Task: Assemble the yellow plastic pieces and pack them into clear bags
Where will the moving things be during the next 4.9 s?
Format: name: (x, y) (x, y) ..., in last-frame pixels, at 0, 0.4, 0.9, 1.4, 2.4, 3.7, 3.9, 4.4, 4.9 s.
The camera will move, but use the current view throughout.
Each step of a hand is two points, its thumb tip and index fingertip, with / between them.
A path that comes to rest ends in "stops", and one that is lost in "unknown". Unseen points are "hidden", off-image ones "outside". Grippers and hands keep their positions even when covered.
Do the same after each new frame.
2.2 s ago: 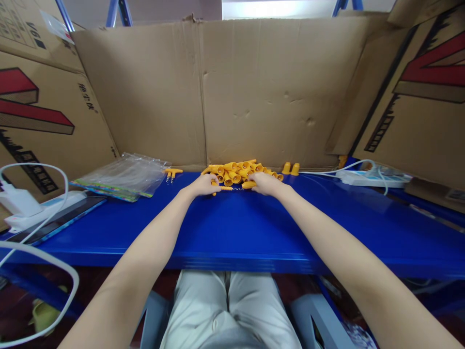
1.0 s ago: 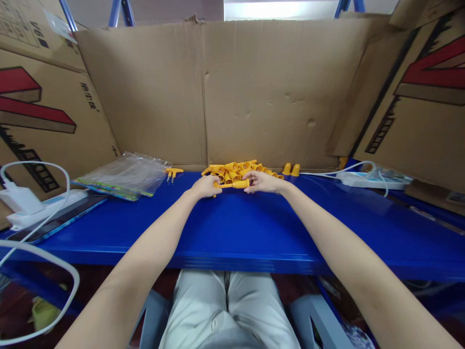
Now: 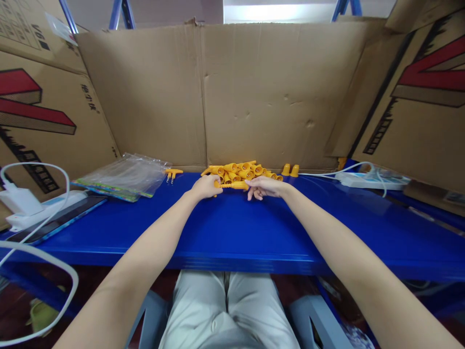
yellow T-handle corkscrew: (222, 185) (221, 184) (221, 185) (221, 185) (221, 185) (222, 185) (221, 186) (222, 182) (241, 142)
yellow plastic sleeve: (240, 185) (239, 183) (238, 184) (238, 184) (239, 184) (239, 185) (239, 185) (240, 180) (255, 146)
left hand: (220, 190)/(220, 186) (222, 190)/(219, 186) (225, 190)/(219, 185) (226, 190)/(219, 185) (226, 190)/(219, 185) (226, 190)/(219, 185) (226, 190)/(219, 186) (226, 187)/(221, 176) (229, 191)/(226, 193)
right hand: (243, 181)/(247, 190) (243, 172)/(247, 191) (241, 181)/(244, 184) (241, 185)/(243, 185) (243, 177)/(246, 185) (243, 181)/(243, 182) (243, 183)/(244, 182) (246, 178)/(246, 175) (252, 150)/(254, 142)

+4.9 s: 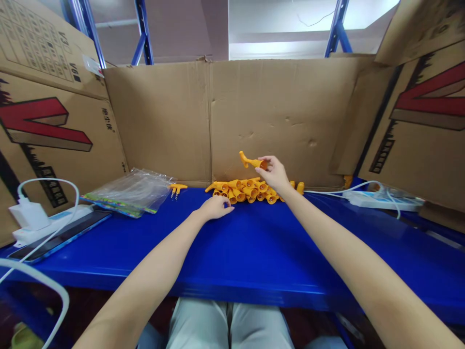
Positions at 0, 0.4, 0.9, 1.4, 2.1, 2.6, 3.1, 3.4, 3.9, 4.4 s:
yellow T-handle corkscrew: (246, 160) (236, 173) hidden hidden hidden hidden hidden hidden hidden (226, 208)
yellow plastic sleeve: (259, 164) (240, 183) hidden hidden hidden hidden hidden hidden hidden (254, 205)
yellow T-handle corkscrew: (179, 188) (179, 188) (179, 188) (179, 188) (179, 188) (179, 188) (188, 197) (200, 202) (219, 208) hidden
yellow plastic sleeve: (292, 185) (292, 185) (292, 185) (289, 188) (291, 188) (294, 196) (297, 205) (298, 198) (283, 188) hidden
left hand: (233, 208)/(230, 210) (234, 210)/(230, 211) (234, 210)/(231, 212) (234, 211)/(232, 212) (224, 207)/(221, 208) (193, 198)/(184, 197) (203, 199)/(200, 199) (202, 200)/(201, 196) (211, 210)/(212, 209) (220, 211)/(220, 209)
right hand: (256, 168)/(258, 160) (242, 184)/(233, 179) (265, 174)/(265, 168) (289, 189)/(289, 181) (292, 188)/(289, 188) (290, 191)/(293, 191) (291, 200)/(295, 197) (291, 206)/(294, 203) (284, 196)/(282, 187) (256, 210)/(251, 205)

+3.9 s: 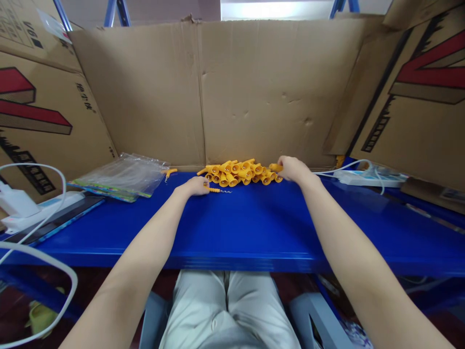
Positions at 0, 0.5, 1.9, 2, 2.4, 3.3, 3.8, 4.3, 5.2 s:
yellow plastic sleeve: hidden (248, 186) (240, 184) stops
left hand: (206, 192)/(207, 192) (215, 193)/(215, 192) (219, 190)/(219, 186) (218, 190)/(219, 186) (220, 191)/(218, 187) (225, 190)/(218, 185) stops
right hand: (278, 176)/(276, 168) (251, 191)/(245, 187) (242, 172)/(244, 190) (242, 172)/(244, 192) (242, 173)/(243, 188) (241, 174)/(244, 189) (241, 173)/(244, 190) (240, 173)/(243, 189) (239, 175)/(245, 184)

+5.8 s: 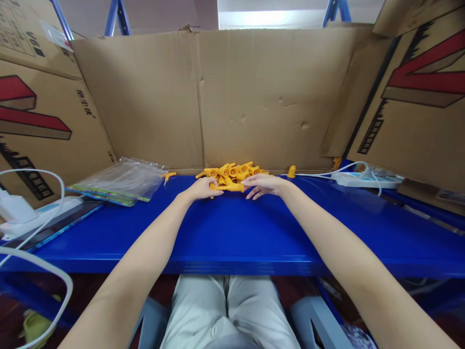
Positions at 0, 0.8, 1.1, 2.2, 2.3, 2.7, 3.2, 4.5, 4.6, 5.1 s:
yellow T-handle corkscrew: (217, 187) (232, 150) (224, 149) hidden hidden hidden hidden hidden hidden hidden
yellow plastic sleeve: (235, 188) (248, 148) (233, 158) (222, 166) stops
yellow T-handle corkscrew: (169, 175) (169, 175) (169, 175) (169, 175) (169, 175) (169, 175) (169, 175) (174, 177) (177, 177) (194, 184)
clear plastic bag with colorful edge: (122, 185) (122, 185) (122, 185) (122, 185) (122, 185) (122, 185) (122, 185) (122, 185) (126, 185) (133, 193)
left hand: (224, 193)/(216, 189) (227, 196)/(220, 196) (225, 198)/(219, 197) (225, 198)/(219, 198) (225, 198)/(219, 198) (225, 198)/(219, 198) (210, 194)/(207, 195) (185, 183)/(182, 182) (186, 182)/(184, 183) (197, 184)/(197, 181)
right hand: (240, 184)/(241, 186) (248, 145)/(251, 143) (230, 159)/(227, 152) (284, 176)/(288, 170) (283, 176)/(286, 172) (283, 175)/(284, 175) (286, 181)/(285, 178) stops

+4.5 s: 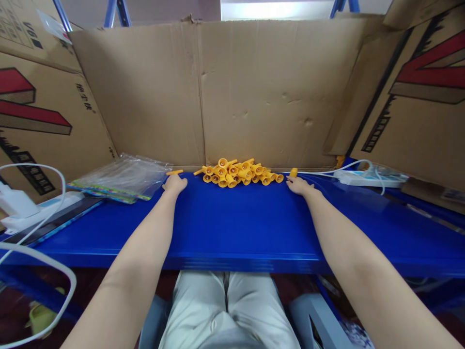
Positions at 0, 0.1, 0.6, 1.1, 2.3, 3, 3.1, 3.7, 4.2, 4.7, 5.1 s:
yellow T-handle corkscrew: (174, 174) (177, 174) (195, 181) (191, 182) (194, 179) (196, 182) (196, 183) (199, 182) (203, 167) (215, 174) (219, 181)
yellow plastic sleeve: (294, 174) (294, 174) (294, 174) (294, 174) (294, 174) (293, 173) (292, 171) (283, 160) (249, 167) (243, 176) (239, 182)
clear plastic bag with colorful edge: (124, 181) (126, 181) (133, 189) (130, 192) (121, 191) stops
left hand: (185, 179)/(182, 179) (186, 178)/(184, 180) (198, 181)/(197, 178) (185, 186)/(188, 176) (189, 181)/(181, 172) (198, 185)/(198, 183) (194, 183)/(193, 179) (198, 185)/(196, 184) (198, 168)/(203, 163) (211, 176)/(214, 169) (219, 183)/(218, 179)
right hand: (287, 180)/(286, 176) (287, 180)/(286, 176) (286, 180)/(286, 177) (286, 180)/(286, 176) (287, 180)/(286, 176) (290, 178)/(289, 176) (291, 176)/(290, 174) (283, 165)/(281, 157) (253, 170)/(245, 165) (245, 181)/(238, 178) (237, 188)/(236, 188)

